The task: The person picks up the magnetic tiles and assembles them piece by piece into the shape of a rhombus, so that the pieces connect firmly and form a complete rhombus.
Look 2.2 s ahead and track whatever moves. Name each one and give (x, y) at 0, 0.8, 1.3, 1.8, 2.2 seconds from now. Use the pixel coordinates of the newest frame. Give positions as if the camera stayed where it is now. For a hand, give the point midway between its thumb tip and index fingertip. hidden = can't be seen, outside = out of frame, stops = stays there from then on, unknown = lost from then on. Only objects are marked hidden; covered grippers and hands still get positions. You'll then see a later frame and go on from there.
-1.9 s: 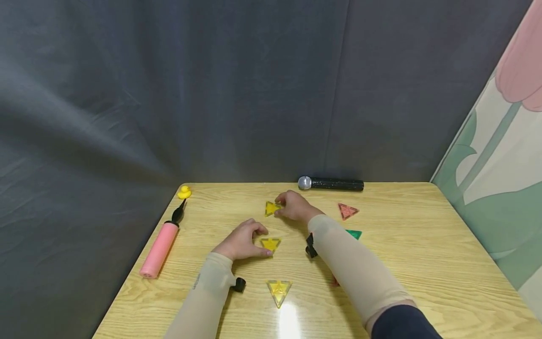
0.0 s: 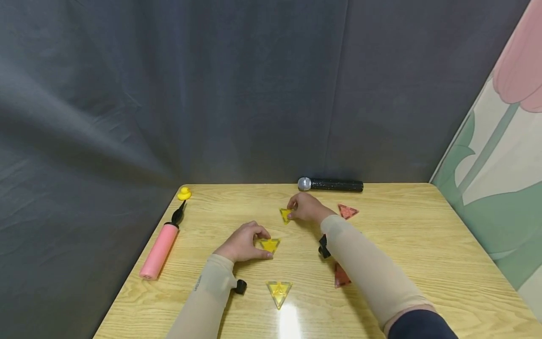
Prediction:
yellow triangular magnetic tile: (286, 215) (296, 217) stops

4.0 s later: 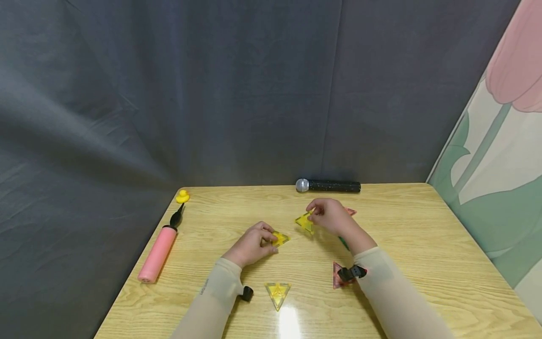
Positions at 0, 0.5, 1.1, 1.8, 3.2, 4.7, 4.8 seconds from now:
yellow triangular magnetic tile: (306, 222) (307, 224) (305, 227) (303, 233) (297, 237) stops
yellow triangular magnetic tile: (279, 239) (280, 240) (281, 240) (283, 242) (288, 246) stops
left hand: (284, 245) (284, 246) (284, 246) (284, 248) (289, 252) stops
right hand: (315, 215) (316, 217) (313, 222) (310, 225) (302, 232) (310, 248) (310, 249)

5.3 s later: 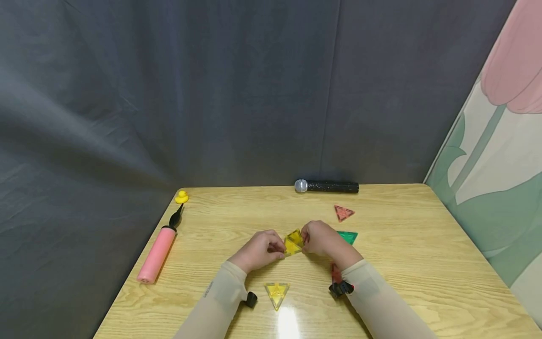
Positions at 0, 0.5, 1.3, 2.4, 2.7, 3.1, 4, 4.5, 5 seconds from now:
yellow triangular magnetic tile: (276, 294) (276, 294) (276, 294) (277, 293) (278, 292) (279, 288) (274, 269) (268, 262) (268, 257)
left hand: (291, 254) (282, 259) (286, 285) (290, 297) (294, 300) (294, 293) (288, 271) (282, 262) (278, 256)
right hand: (310, 249) (316, 245) stops

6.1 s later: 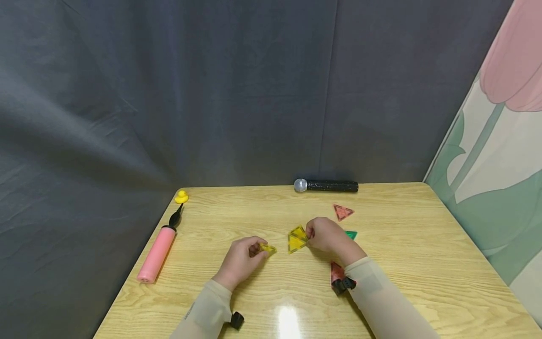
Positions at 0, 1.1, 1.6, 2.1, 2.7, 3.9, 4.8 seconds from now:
yellow triangular magnetic tile: (268, 250) (277, 239) (279, 238) stops
left hand: (274, 250) (281, 241) (285, 239) (287, 240) (292, 242) stops
right hand: (314, 243) (312, 245) (311, 245) (309, 246) (307, 246) (306, 247) (303, 245)

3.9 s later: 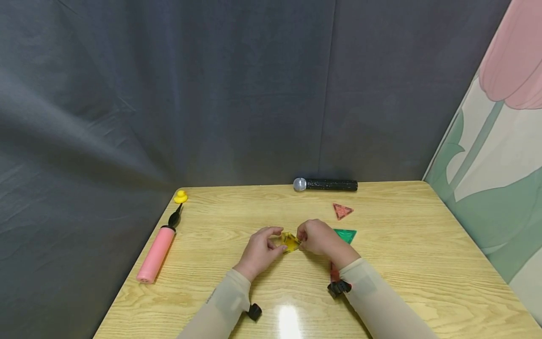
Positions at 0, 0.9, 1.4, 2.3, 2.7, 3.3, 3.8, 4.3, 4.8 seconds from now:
yellow triangular magnetic tile: (292, 239) (291, 240) (290, 240) (283, 237) (277, 235) (269, 230) (263, 229) (259, 227) (254, 225)
yellow triangular magnetic tile: (290, 246) (289, 246) (288, 246) (281, 243) (274, 240) (266, 236) (260, 234) (257, 232) (253, 230)
yellow triangular magnetic tile: (284, 238) (282, 240) (280, 240) (274, 237) (267, 235) (259, 231) (254, 229) (251, 227) (247, 225)
left hand: (290, 238) (291, 241) (290, 242) (283, 238) (278, 236) (269, 233) (263, 230) (260, 229) (255, 227)
right hand: (305, 246) (302, 244) (301, 244) (313, 233) (323, 227) (335, 222) (343, 221) (346, 226) (347, 231)

